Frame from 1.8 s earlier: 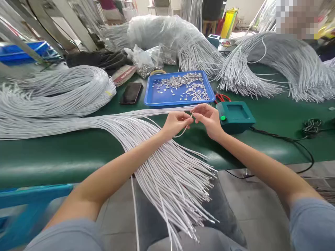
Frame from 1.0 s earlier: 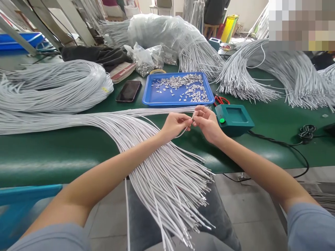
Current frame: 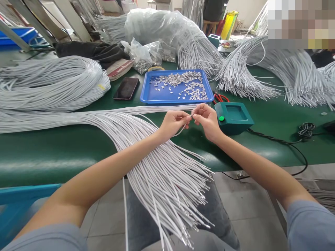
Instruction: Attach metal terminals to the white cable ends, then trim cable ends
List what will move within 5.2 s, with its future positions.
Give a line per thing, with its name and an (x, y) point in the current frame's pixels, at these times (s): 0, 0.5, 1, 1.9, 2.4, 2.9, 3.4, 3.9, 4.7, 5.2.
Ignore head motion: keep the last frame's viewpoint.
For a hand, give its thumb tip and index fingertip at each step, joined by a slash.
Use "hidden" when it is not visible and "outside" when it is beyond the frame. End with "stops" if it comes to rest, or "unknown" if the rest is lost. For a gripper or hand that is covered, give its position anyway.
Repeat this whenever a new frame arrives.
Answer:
white cable: (182, 130) (182, 130) (182, 128) (183, 130) (182, 130) (183, 129) (184, 129) (183, 128) (185, 130) (185, 117)
left hand: (198, 118)/(191, 123) (198, 118)/(192, 122) (190, 116)/(190, 120) (196, 119)/(189, 119) (198, 115)/(190, 120) (199, 120)/(191, 121) (195, 116)/(191, 121) (195, 115)/(191, 120) (196, 118)/(192, 122) (188, 113)/(189, 117)
right hand: (192, 116)/(196, 114) (189, 116)/(193, 107) (192, 114)/(193, 107) (191, 114)/(187, 111) (192, 114)/(188, 112) (190, 112)/(190, 114) (189, 111)/(192, 117) (196, 108)/(188, 115) (191, 114)/(193, 119) (192, 114)/(192, 115)

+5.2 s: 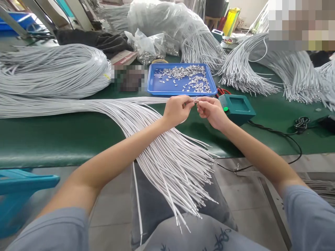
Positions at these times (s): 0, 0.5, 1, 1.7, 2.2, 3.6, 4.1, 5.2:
white cable: (191, 107) (186, 118) (185, 118) (186, 119) (186, 122) (188, 123) (184, 123) hidden
left hand: (193, 103)/(194, 107) (199, 105)/(193, 111) (197, 110)/(192, 111) (190, 106)/(192, 101) (191, 110)/(193, 105) (192, 113)/(194, 107) (194, 113)/(196, 104) (166, 109)/(164, 105)
right hand: (198, 103)/(197, 104) (196, 105)/(191, 103) (197, 104)/(196, 108) (207, 101)/(205, 98) (207, 109)/(211, 106) (211, 96)/(209, 98) (215, 83)/(205, 83) (172, 128)/(165, 131)

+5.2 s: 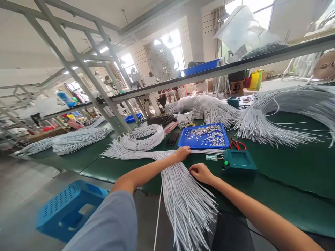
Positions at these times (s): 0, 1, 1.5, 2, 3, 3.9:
white cable: hidden hidden hidden (192, 171) (191, 167) (193, 164)

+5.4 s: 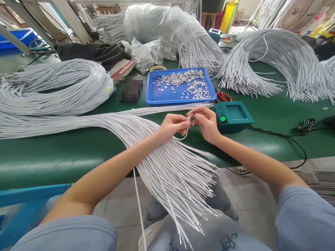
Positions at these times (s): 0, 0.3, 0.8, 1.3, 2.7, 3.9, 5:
white cable: (186, 135) (185, 135) (188, 130) (184, 127) (186, 133) stops
left hand: (194, 123)/(190, 126) (194, 124)/(190, 125) (187, 121)/(186, 121) (189, 122)/(186, 121) (196, 122)/(192, 123) stops
right hand: (192, 114)/(192, 112) (192, 115)/(191, 107) (187, 114)/(188, 101) (187, 114)/(187, 106) (191, 116)/(194, 106) (193, 113)/(195, 110) (190, 117)/(186, 110)

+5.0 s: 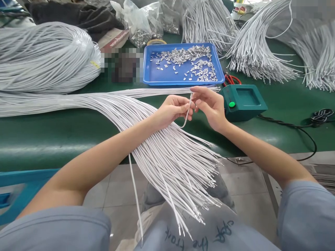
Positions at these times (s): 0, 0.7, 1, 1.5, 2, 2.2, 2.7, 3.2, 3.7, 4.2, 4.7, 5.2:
right hand: (194, 100)/(189, 91) (193, 96)/(192, 88) (192, 99)/(195, 88) (192, 96)/(193, 89) (192, 102)/(194, 90) (192, 100)/(190, 92) (200, 97)/(191, 89) (201, 94)/(193, 90) (191, 99)/(198, 96) (199, 90)/(196, 90) (197, 93)/(192, 103) (191, 100)/(196, 105)

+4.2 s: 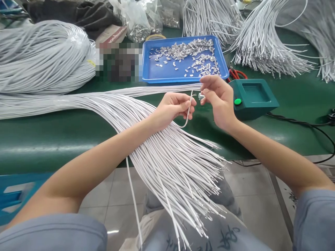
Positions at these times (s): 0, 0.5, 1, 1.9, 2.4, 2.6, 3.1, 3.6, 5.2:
white cable: (187, 118) (189, 119) (189, 120) (192, 116) (193, 115) (192, 115) (191, 115) (196, 122) (212, 124)
left hand: (201, 102)/(195, 107) (201, 104)/(195, 109) (203, 106)/(195, 110) (198, 99)/(204, 90) (198, 102)/(199, 94) (199, 103)/(199, 94) (197, 104)/(197, 95) (209, 119)/(209, 112) (217, 125)/(211, 125)
right hand: (200, 86)/(197, 86) (199, 89)/(193, 101) (192, 98)/(197, 103) (211, 103)/(212, 97) (215, 99)/(215, 98) (214, 98)/(215, 98) (218, 83)/(215, 87) (219, 71)/(208, 73) (185, 116)/(188, 118)

